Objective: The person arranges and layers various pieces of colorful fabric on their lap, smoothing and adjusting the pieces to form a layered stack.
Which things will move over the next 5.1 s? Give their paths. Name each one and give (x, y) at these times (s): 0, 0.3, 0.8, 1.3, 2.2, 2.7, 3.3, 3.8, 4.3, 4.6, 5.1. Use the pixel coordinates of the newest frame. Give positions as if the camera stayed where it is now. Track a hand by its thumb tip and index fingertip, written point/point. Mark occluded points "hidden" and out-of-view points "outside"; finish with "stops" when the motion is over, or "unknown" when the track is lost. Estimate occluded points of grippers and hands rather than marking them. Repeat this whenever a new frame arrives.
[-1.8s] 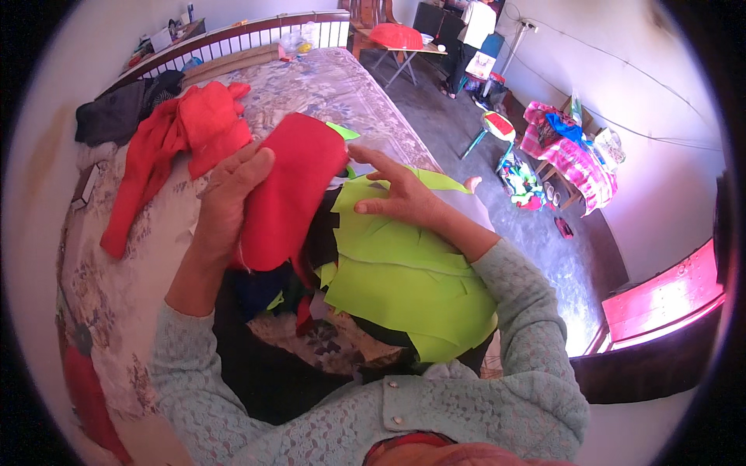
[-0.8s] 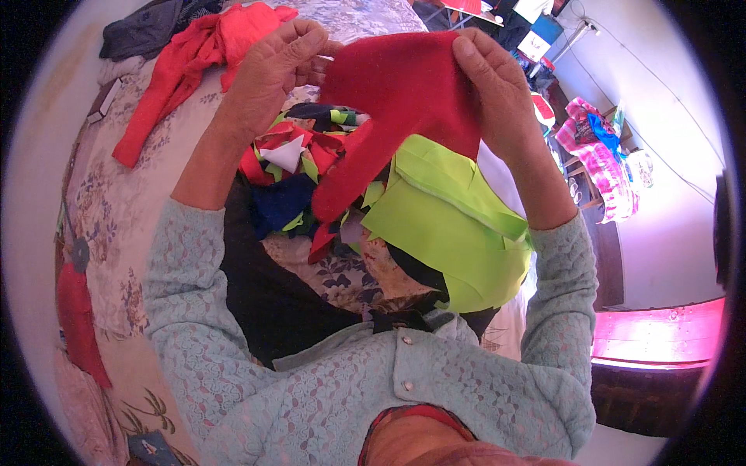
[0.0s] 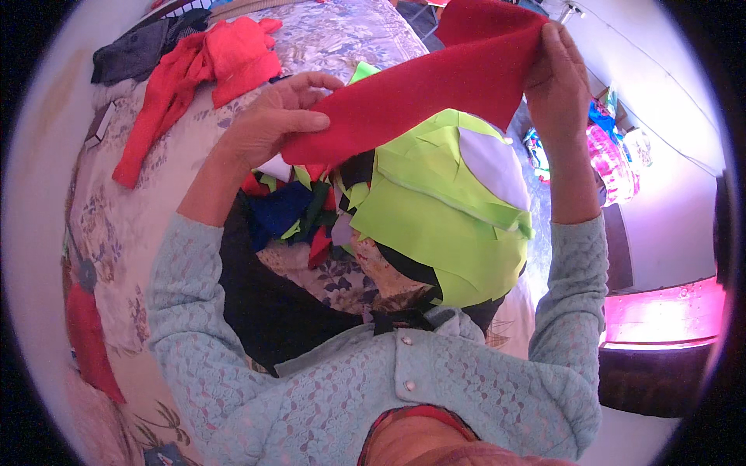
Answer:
large red fabric piece: (437, 84) (425, 114) (416, 160) (428, 157) (425, 122) (438, 119) (424, 152) (429, 135) (407, 150) (400, 173) (400, 173)
bunch of multicolored fabric scraps: (286, 192) (286, 192) (286, 192) (286, 192) (286, 192) (286, 192) (286, 192) (286, 192) (286, 192) (286, 192) (293, 176)
left hand: (329, 122)/(343, 89) (337, 126)/(353, 91) (354, 169)/(356, 145) (374, 197)/(399, 190) (376, 94)/(391, 89) (395, 120)/(403, 106) (390, 148)/(395, 134) (391, 143)/(389, 130) (352, 119)/(350, 120) (312, 102)/(313, 96) (280, 145)/(278, 140)
right hand: (557, 36)/(530, 23) (539, 49)/(525, 45) (492, 147)/(493, 124) (494, 163)/(492, 154) (517, 115)/(510, 109) (529, 82)/(518, 79) (457, 180)/(469, 120) (462, 149)/(461, 132) (464, 204)/(458, 188) (469, 114)/(451, 88) (396, 190)/(374, 142)

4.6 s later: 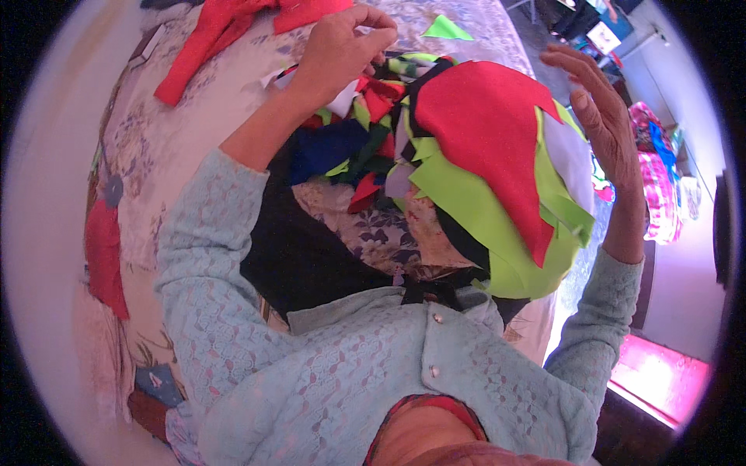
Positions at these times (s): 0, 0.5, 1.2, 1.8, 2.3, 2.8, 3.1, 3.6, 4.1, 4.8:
peach floral fabric piece: hidden hidden (349, 120) (358, 60) (361, 100) (325, 82) (332, 81) (319, 91) (315, 95) (386, 47)
bunch of multicolored fabric scraps: (356, 122) (352, 111) (352, 113) (376, 62) (343, 93) (347, 115) (349, 102) (370, 93) (354, 161) (354, 161)
left hand: (390, 37)/(391, 32) (341, 79)/(340, 74) (349, 115)/(361, 98) (340, 41)/(337, 30) (328, 76)/(328, 72) (329, 136)/(321, 132) (322, 85)/(313, 74) (333, 93)/(341, 81) (318, 81)/(312, 82) outside
right hand: (570, 97)/(551, 62) (466, 154)/(452, 95) (460, 155)/(450, 101) (467, 146)/(457, 98) (469, 146)/(457, 98) unknown

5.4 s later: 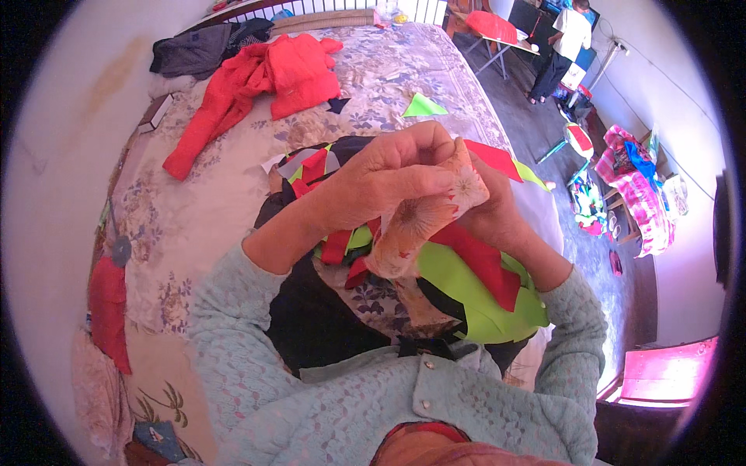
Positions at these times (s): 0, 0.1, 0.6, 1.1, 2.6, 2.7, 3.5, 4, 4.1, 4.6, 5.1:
peach floral fabric piece: (425, 212) (427, 217) (482, 183) (505, 209) (489, 232) (489, 232) (473, 240) (469, 228) stops
bunch of multicolored fabric scraps: (344, 242) (344, 242) (344, 242) (344, 242) (344, 242) (344, 242) (344, 242) (344, 242) (344, 242) (334, 207) (338, 206)
left hand: (449, 181)/(440, 171) (449, 178)/(439, 168) (469, 162)/(466, 124) (479, 170)/(488, 141) (453, 151)/(448, 170) (454, 158)/(447, 168) (460, 185)/(457, 176) (429, 142)/(434, 131) (397, 130)/(401, 117) (314, 227)/(322, 199) (312, 204)/(324, 188)
right hand: (432, 214)/(435, 151) (450, 191)/(452, 149) (567, 159)/(568, 137) (586, 246)/(588, 241) (493, 173)/(483, 136) (487, 166)/(478, 129) (482, 140)/(461, 128) (477, 145)/(457, 134) (476, 147)/(457, 134) (471, 148)/(455, 136) (478, 149)/(464, 142)

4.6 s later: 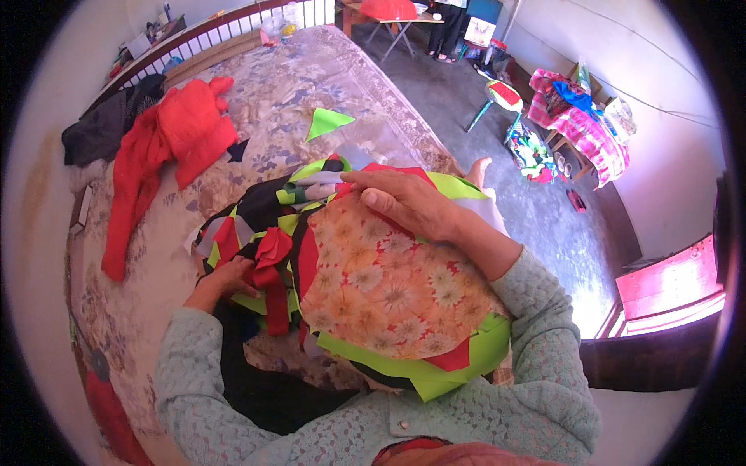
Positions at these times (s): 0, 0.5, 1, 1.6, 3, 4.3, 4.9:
long black fabric piece: (261, 204) (261, 204) (261, 204) (261, 204) (261, 204) (255, 214) (242, 177)
bunch of multicolored fabric scraps: (263, 270) (267, 269) (231, 225) (226, 227) (269, 257) (268, 299) (268, 299)
left hand: (252, 295)/(251, 261) (242, 272)/(249, 251) (196, 198)/(195, 187) (222, 210)/(227, 193) (287, 243)/(283, 238) (250, 217)/(245, 220) (229, 154)/(223, 155)
right hand: (368, 198)/(350, 179) (378, 195)/(364, 181) (374, 197)/(361, 185) (376, 200)/(363, 186) (382, 207)/(367, 190) (365, 214)/(355, 198) (362, 215)/(351, 200)

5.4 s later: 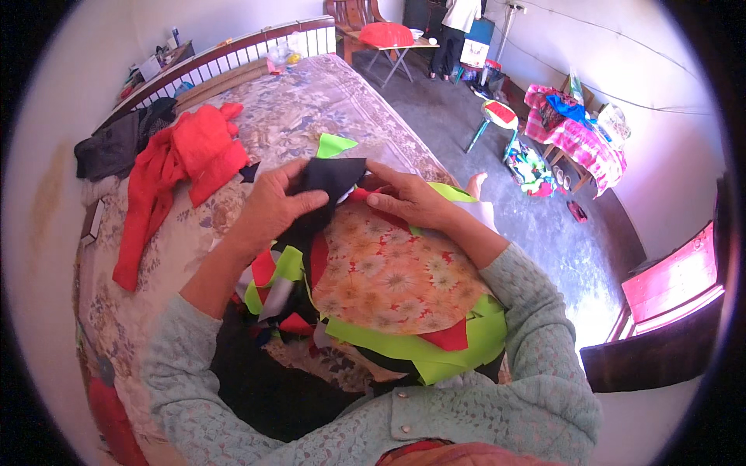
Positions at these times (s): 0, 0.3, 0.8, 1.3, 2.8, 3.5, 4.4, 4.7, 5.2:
long black fabric piece: (326, 186) (338, 192) (305, 201) (311, 190) (396, 197) (423, 158) (401, 176) (423, 218) (417, 214)
left hand: (325, 199)/(328, 174) (337, 228)/(333, 193) (307, 230)/(308, 180) (292, 245)/(294, 186) (384, 191)/(368, 142) (332, 168)/(330, 158) (335, 203)/(339, 189) (361, 248)/(363, 217) (369, 264)/(373, 220)
right hand: (370, 202)/(363, 165) (379, 189)/(375, 143) (377, 201)/(375, 129) (353, 132)/(343, 121) (408, 158)/(409, 161) (515, 104)/(514, 104) (531, 177)/(520, 183) (527, 185)/(515, 192) (483, 203)/(487, 201)

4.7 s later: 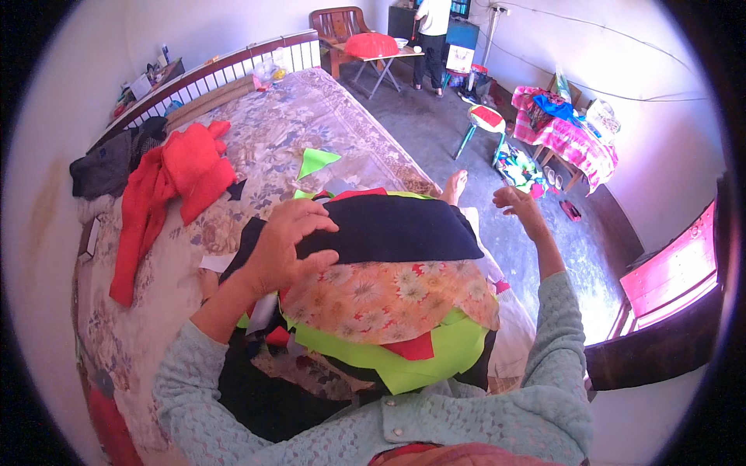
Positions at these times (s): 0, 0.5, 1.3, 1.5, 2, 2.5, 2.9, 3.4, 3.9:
left hand: (329, 262)/(330, 231) (338, 277)/(342, 234) (328, 277)/(333, 233) (325, 278)/(330, 234) (323, 274)/(330, 233) (322, 272)/(329, 232) unknown
right hand: (506, 189)/(495, 197) (466, 210)/(471, 207) (447, 213)/(456, 207) (446, 212)/(449, 211) (443, 216)/(451, 213) (444, 217)/(452, 219) (446, 214)/(449, 220) stops

